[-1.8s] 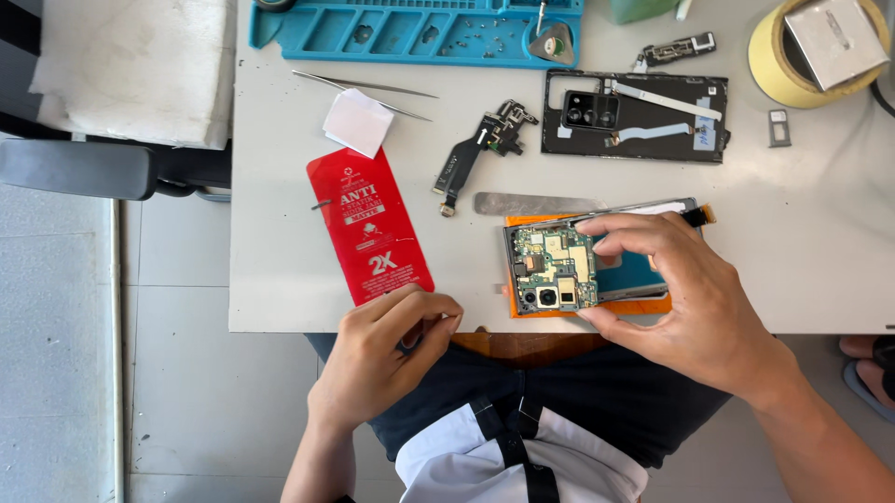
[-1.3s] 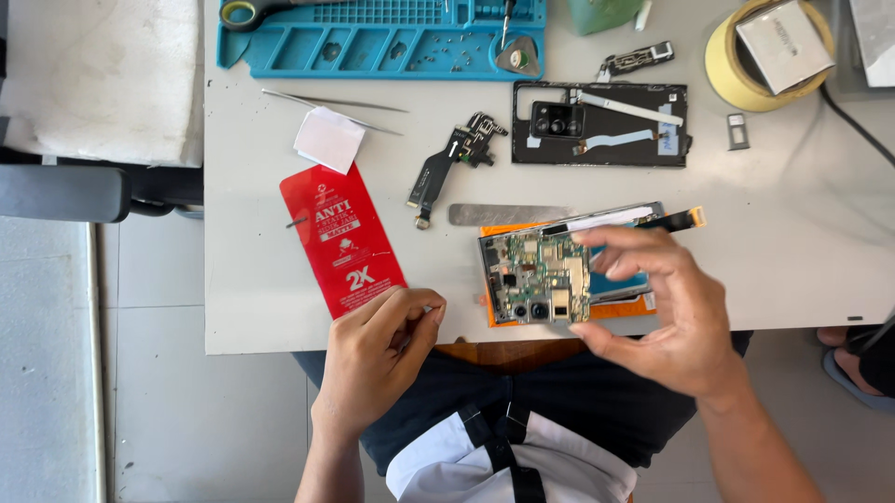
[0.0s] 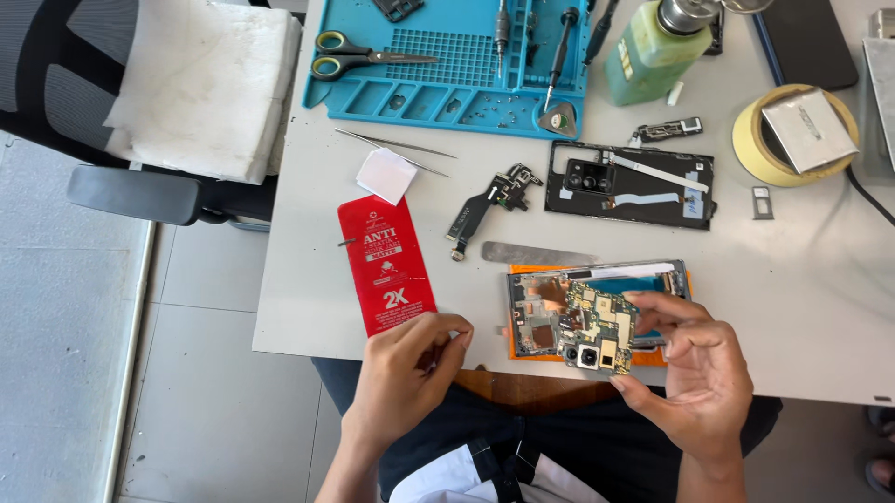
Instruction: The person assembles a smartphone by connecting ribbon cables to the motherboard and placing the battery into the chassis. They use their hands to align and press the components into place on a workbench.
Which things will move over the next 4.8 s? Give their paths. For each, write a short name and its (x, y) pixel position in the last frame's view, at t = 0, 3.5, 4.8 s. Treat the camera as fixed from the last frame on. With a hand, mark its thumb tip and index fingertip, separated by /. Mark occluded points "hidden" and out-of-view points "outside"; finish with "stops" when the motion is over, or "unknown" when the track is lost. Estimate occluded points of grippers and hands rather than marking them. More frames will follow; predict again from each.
green phone motherboard with cameras: (597, 328) (590, 298) (635, 313)
left hand: (467, 337)/(467, 337) (522, 244)/(518, 255) (526, 303)/(526, 289)
right hand: (618, 376)/(669, 355) (625, 343)/(671, 332) (660, 363)/(712, 345)

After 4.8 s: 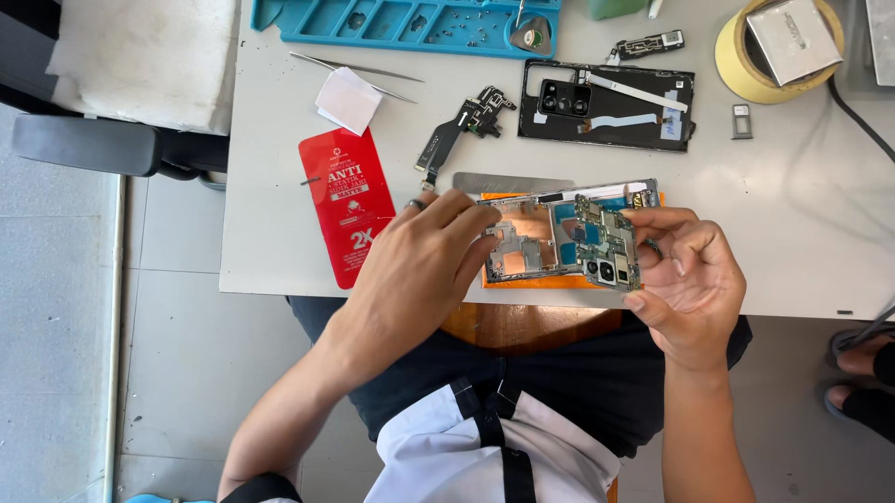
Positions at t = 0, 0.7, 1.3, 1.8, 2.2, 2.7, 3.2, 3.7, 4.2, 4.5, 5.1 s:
green phone motherboard with cameras: (607, 245) (573, 273) (528, 265) (519, 245) (516, 241) (517, 242) (516, 243) (515, 243) stops
left hand: (495, 238)/(494, 224) (537, 204)/(521, 204) (541, 187)/(536, 193) (543, 188)/(536, 197) (541, 187)/(537, 192) (544, 189)/(540, 192) (543, 188)/(549, 187) (547, 189)/(550, 188) (547, 193)/(543, 194) (545, 196)/(539, 198) (547, 201)/(542, 198)
right hand: (630, 292)/(683, 273) (605, 311)/(665, 297) (560, 295)/(619, 280) (546, 277)/(567, 248) (544, 272)/(547, 239) (544, 273)/(542, 241) (548, 268)/(530, 262) (544, 273)/(527, 272) (542, 275)/(528, 265) stops

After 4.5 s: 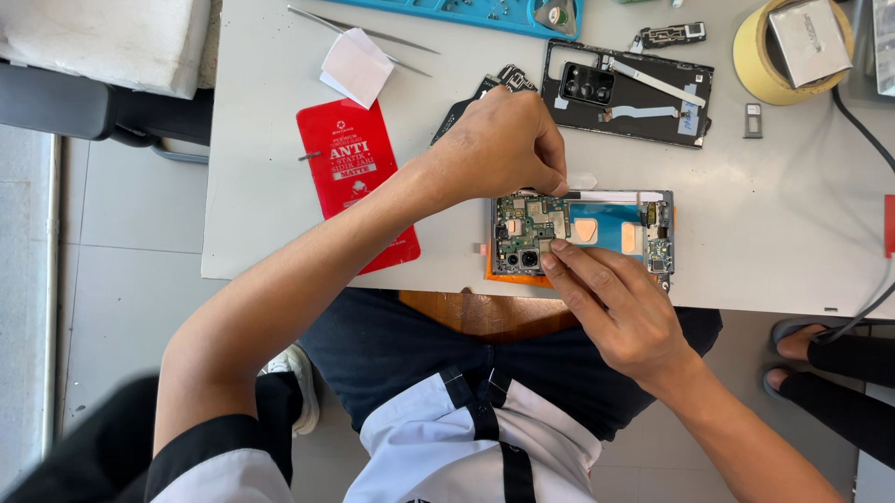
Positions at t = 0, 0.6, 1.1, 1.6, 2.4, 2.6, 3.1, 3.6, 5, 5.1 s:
green phone motherboard with cameras: (530, 235) (528, 235) (537, 239) (542, 245) stops
left hand: (563, 184)/(557, 186) (566, 189)/(561, 186) (564, 190)/(556, 194) (570, 197)/(557, 203) (547, 184)/(558, 183) (550, 189)/(557, 190) (502, 241)/(493, 252) (494, 255)/(503, 266) (455, 225)/(448, 173) (506, 305)/(487, 200)
right hand: (564, 273)/(548, 255) (561, 274)/(549, 258) (578, 271)/(574, 244) (563, 267)/(583, 251) (550, 259)/(575, 239) (549, 258)/(573, 235) (548, 266)/(574, 228) stops

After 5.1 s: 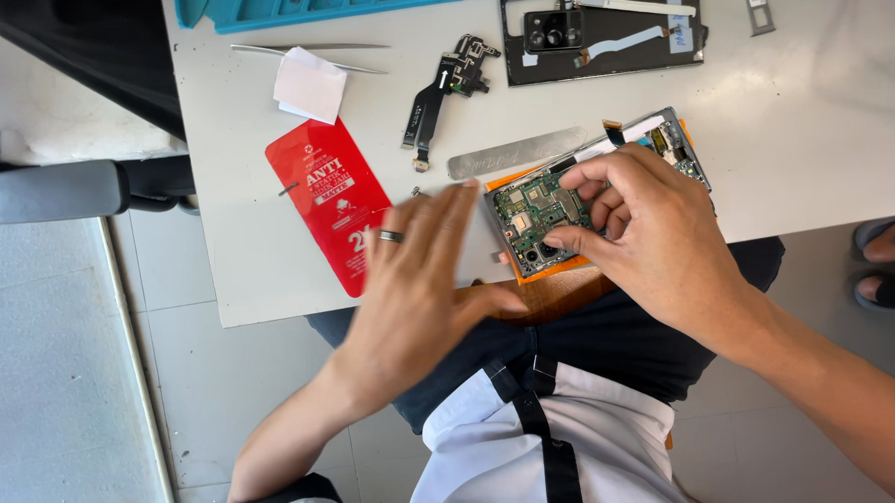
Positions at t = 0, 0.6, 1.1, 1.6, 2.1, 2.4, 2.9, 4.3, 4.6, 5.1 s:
green phone motherboard with cameras: (540, 221) (540, 220) (543, 223) (547, 217) (556, 220) (602, 211) (667, 148) (690, 179) stops
phone chassis with orange backing: (596, 196) (597, 195) (599, 204) (602, 207) (613, 219) (655, 221) (700, 203) (623, 192) stops
left hand: (514, 289)/(466, 185) (530, 284)/(490, 191) (526, 280)/(490, 177) (531, 272)/(496, 158) (541, 285)/(480, 169) (614, 366)/(607, 310) (713, 246)/(698, 194) (603, 267)/(635, 139) (650, 248)/(652, 129) (658, 233)/(649, 149)
right hand: (549, 240)/(567, 192) (566, 229)/(565, 174) (611, 264)/(629, 154) (634, 271)/(630, 140) (643, 269)/(635, 159) (691, 290)/(691, 162) (725, 293)/(757, 166) (737, 288)/(665, 260) (780, 210)/(778, 186) (766, 206)/(759, 186)

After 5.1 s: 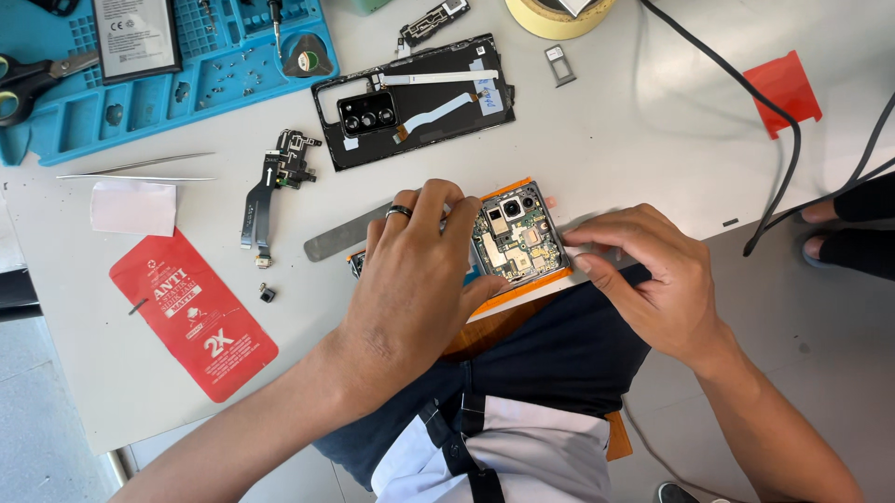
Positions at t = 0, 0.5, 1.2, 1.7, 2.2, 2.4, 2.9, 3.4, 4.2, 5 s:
left hand: (504, 288)/(471, 215) (509, 291)/(474, 219) (486, 263)/(476, 214) (439, 270)/(476, 233) (457, 257)/(474, 234) (452, 260)/(475, 232) (469, 264)/(477, 244) (455, 277)/(473, 259) (218, 257)/(218, 235) (270, 297)/(245, 274)
right hand: (578, 258)/(571, 239) (564, 265)/(568, 238) (563, 263)/(563, 245) (564, 259)/(545, 237) (574, 249)/(543, 230) (589, 244)/(548, 228) (593, 236)/(546, 227) (612, 247)/(567, 244) (582, 260)/(582, 236) (599, 245)/(586, 237)

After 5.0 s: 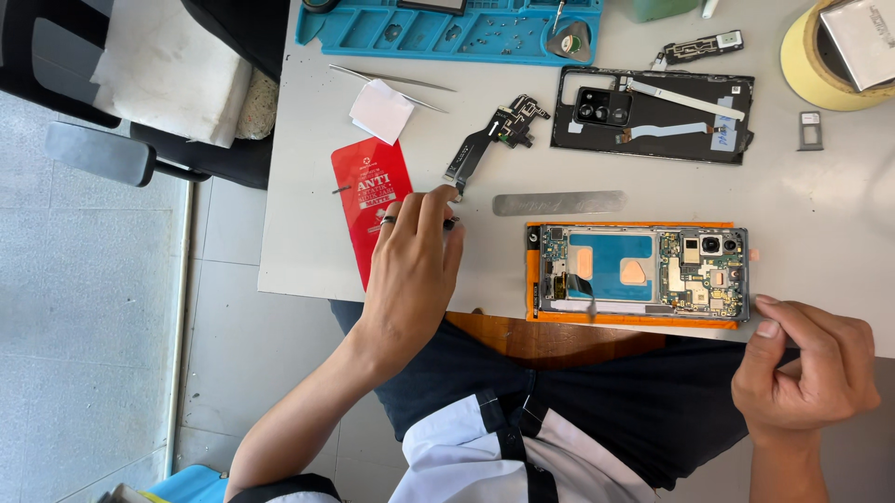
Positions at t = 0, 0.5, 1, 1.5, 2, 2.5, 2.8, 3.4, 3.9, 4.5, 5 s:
small black camera module: (449, 224) (447, 219) (567, 294) (675, 295) (831, 236) (831, 298) (829, 304) (785, 285) (756, 276) (776, 298) (765, 294)
left hand: (459, 227)/(451, 199) (451, 225)/(439, 198) (550, 291)/(510, 231) (656, 290)/(614, 215) (757, 246)/(753, 206) (791, 258)/(859, 288) (815, 298)/(836, 283) (747, 231)/(763, 218) (700, 244)/(703, 245) (767, 302)/(770, 304) (747, 297)/(716, 304)
right hand: (782, 315)/(768, 302) (780, 314)/(764, 303) (646, 333)/(655, 304) (682, 293)/(695, 290) (858, 239)/(843, 256) (835, 293)/(804, 312) (842, 319)/(865, 308) (808, 279)/(816, 298) (774, 274)/(775, 283) (792, 291)/(788, 291) (781, 288)/(778, 288)

